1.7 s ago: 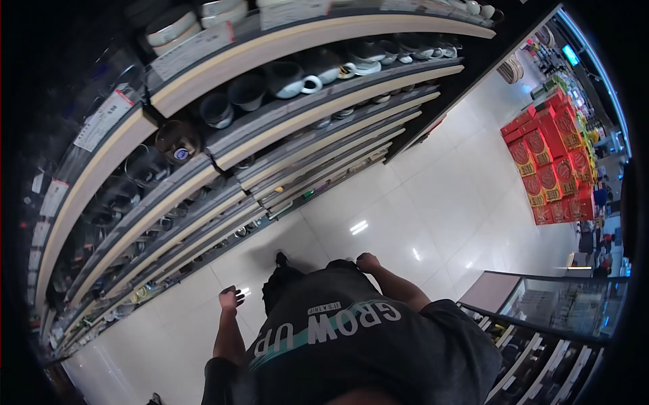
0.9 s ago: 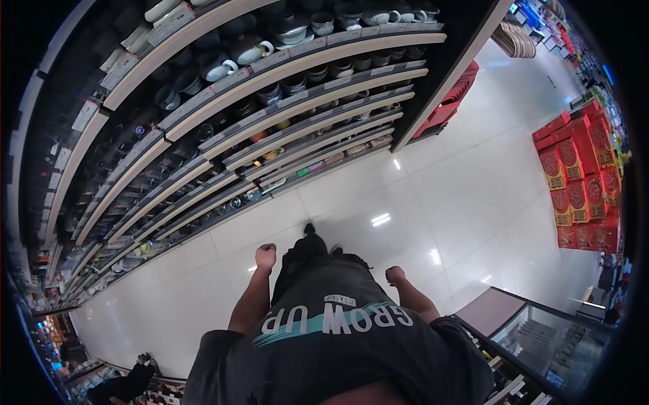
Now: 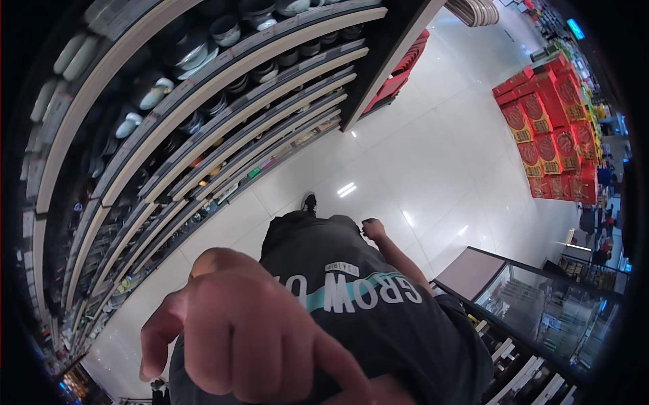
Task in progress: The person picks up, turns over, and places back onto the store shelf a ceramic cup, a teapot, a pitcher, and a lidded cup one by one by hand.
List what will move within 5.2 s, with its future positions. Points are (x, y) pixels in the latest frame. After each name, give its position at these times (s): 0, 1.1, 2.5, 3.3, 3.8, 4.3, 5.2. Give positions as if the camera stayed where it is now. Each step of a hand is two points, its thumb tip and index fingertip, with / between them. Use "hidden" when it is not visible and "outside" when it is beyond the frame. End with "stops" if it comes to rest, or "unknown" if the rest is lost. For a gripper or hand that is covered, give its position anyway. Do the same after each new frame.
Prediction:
left hand: (144, 379)/(204, 365) (536, 204)/(510, 215) (368, 207)/(355, 203) (334, 204)/(329, 206) (279, 217)/(280, 222) (258, 235)/(259, 237) (263, 251)/(258, 238)
right hand: (363, 223)/(362, 223) (407, 190)/(406, 192) (407, 185)/(406, 187) (388, 179)/(388, 183) (372, 185)/(371, 185) (340, 185)/(341, 184) (358, 212)/(357, 213)

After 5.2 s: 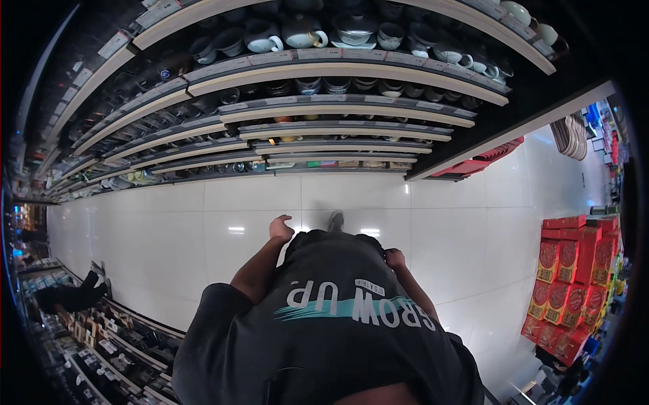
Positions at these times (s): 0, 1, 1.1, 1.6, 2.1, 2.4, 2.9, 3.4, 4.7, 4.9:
dark blue ribbed ceramic cup: (279, 88) (279, 88) (279, 88) (279, 88) (278, 91) (277, 93) (276, 96) (265, 100) (138, 149) (136, 155)
left hand: (288, 230)/(290, 217) (275, 227)/(270, 217) (267, 219)/(261, 209) (218, 223)/(221, 228) (222, 211)/(224, 216) (228, 214)/(231, 220) (233, 204)/(235, 209) (226, 187)/(222, 186) (116, 171)/(158, 131) (115, 180)/(149, 134)
right hand: (385, 251)/(383, 252) (361, 287)/(360, 291) (356, 283)/(357, 288) (266, 131)/(273, 111) (260, 86)/(272, 73) (259, 87)/(274, 74) (271, 103)/(280, 82) (272, 118)/(266, 86) (141, 176)/(138, 146) (141, 180)/(132, 153)

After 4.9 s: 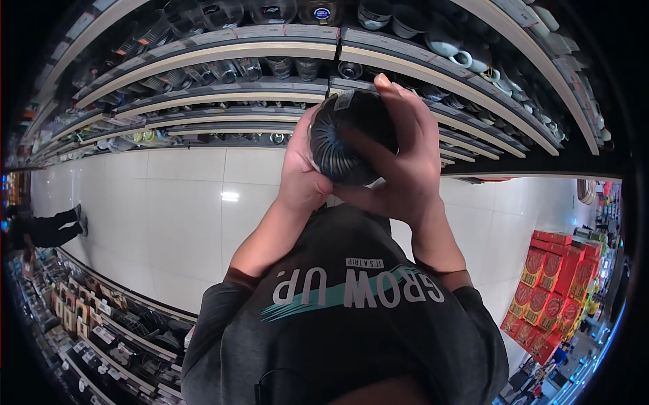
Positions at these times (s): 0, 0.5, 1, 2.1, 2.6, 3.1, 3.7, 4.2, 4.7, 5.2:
dark blue ribbed ceramic cup: (350, 138) (380, 142) (436, 137) (422, 174) (404, 176) (410, 172) (421, 174) (433, 191) (432, 187) (429, 170)
left hand: (325, 183)/(342, 102) (358, 183)/(370, 110) (427, 166)/(429, 110) (411, 222)/(412, 135) (388, 227)/(376, 110) (387, 212)/(394, 118) (396, 208)/(402, 120) (414, 222)/(427, 139) (419, 217)/(428, 138) (411, 190)/(419, 128)
right hand: (342, 181)/(351, 135) (371, 178)/(384, 138) (422, 171)/(442, 139) (406, 209)/(428, 177) (385, 223)/(450, 153) (392, 216)/(457, 151) (416, 211)/(459, 147) (443, 161)/(446, 147) (441, 158)/(443, 145) (424, 194)/(448, 141)

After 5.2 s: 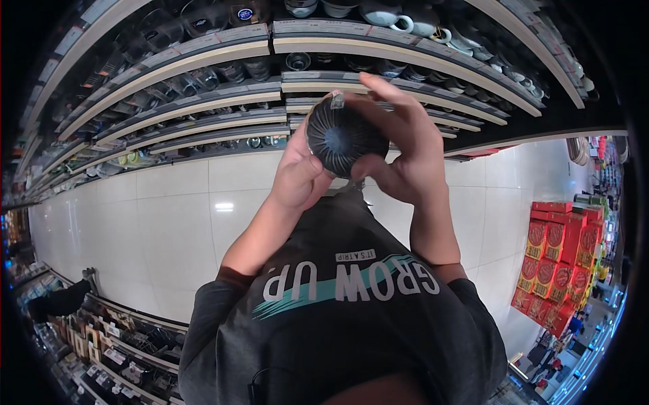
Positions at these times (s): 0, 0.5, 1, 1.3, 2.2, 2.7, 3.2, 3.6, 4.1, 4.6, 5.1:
dark blue ribbed ceramic cup: (346, 136) (342, 137) (342, 136) (357, 145) (392, 136) (440, 147) (458, 147) (437, 131) (430, 140) (428, 144) (388, 144)
left hand: (323, 161)/(339, 96) (308, 159)/(329, 107) (306, 151)/(335, 114) (347, 172)/(343, 105) (367, 168)/(360, 109) (423, 173)/(438, 126) (448, 179)/(461, 136) (424, 172)/(426, 119) (407, 178)/(406, 135) (395, 179)/(399, 141) (362, 160)/(376, 118)
right hand: (344, 164)/(354, 97) (337, 205)/(339, 115) (335, 182)/(358, 100) (352, 178)/(368, 106) (434, 131)/(368, 111) (472, 152)/(424, 111) (497, 155)/(440, 104) (489, 147)/(411, 88) (479, 171)/(413, 87) (467, 182)/(421, 95) (377, 182)/(392, 94)

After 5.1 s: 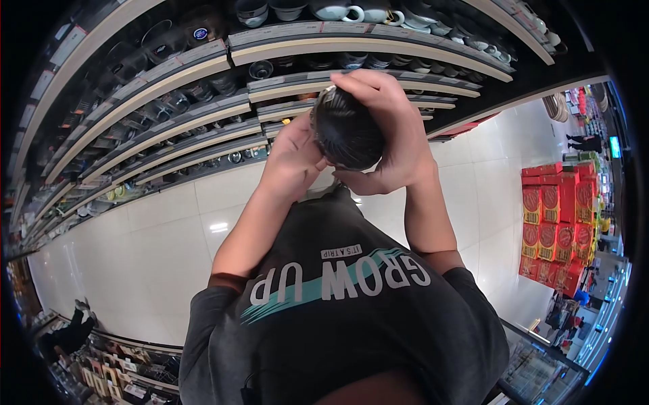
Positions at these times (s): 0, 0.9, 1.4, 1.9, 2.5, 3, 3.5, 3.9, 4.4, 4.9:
dark blue ribbed ceramic cup: (348, 128) (329, 125) (320, 106) (319, 76) (325, 69) stops
left hand: (326, 149)/(335, 107) (307, 149)/(318, 112) (305, 115)/(315, 106) (309, 81)/(314, 75) (308, 66)/(313, 63) (308, 70)/(303, 66) (315, 70)/(305, 60) (315, 70)/(306, 61) (301, 96)/(286, 82) (239, 229)/(236, 228)
right hand: (344, 167)/(338, 77) (326, 159)/(331, 83) (319, 126)/(321, 79) (320, 89)/(321, 55) (320, 70)/(332, 49) (319, 63)/(324, 54) (318, 65)/(322, 58) (319, 66)/(322, 62) (333, 80)/(335, 61) (372, 200)/(379, 189)

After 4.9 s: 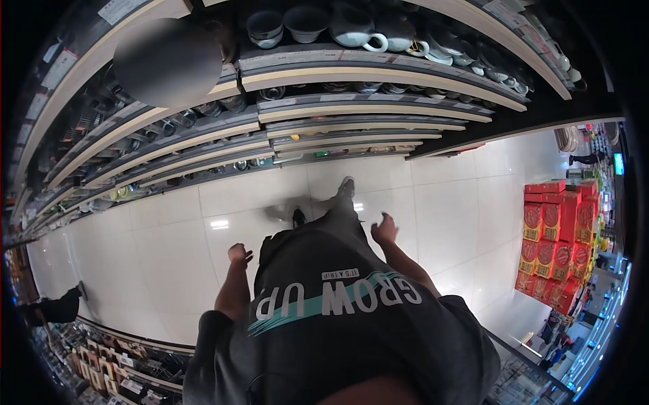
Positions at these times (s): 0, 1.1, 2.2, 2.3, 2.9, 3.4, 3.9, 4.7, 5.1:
left hand: (244, 243)/(240, 241) (280, 231)/(280, 231) (330, 218)/(320, 208) (333, 202)/(326, 190) (325, 198)/(328, 192) (340, 202)/(336, 196) (330, 195)/(328, 202) (284, 197)/(284, 200) (273, 189)/(273, 193)
right hand: (376, 223)/(384, 212) (400, 222)/(404, 219) (425, 215)/(425, 215) (424, 214)/(424, 214) (414, 198)/(413, 198) (420, 194)/(420, 193) (420, 187)/(420, 186) (446, 60)/(449, 55) (423, 42)/(426, 49)

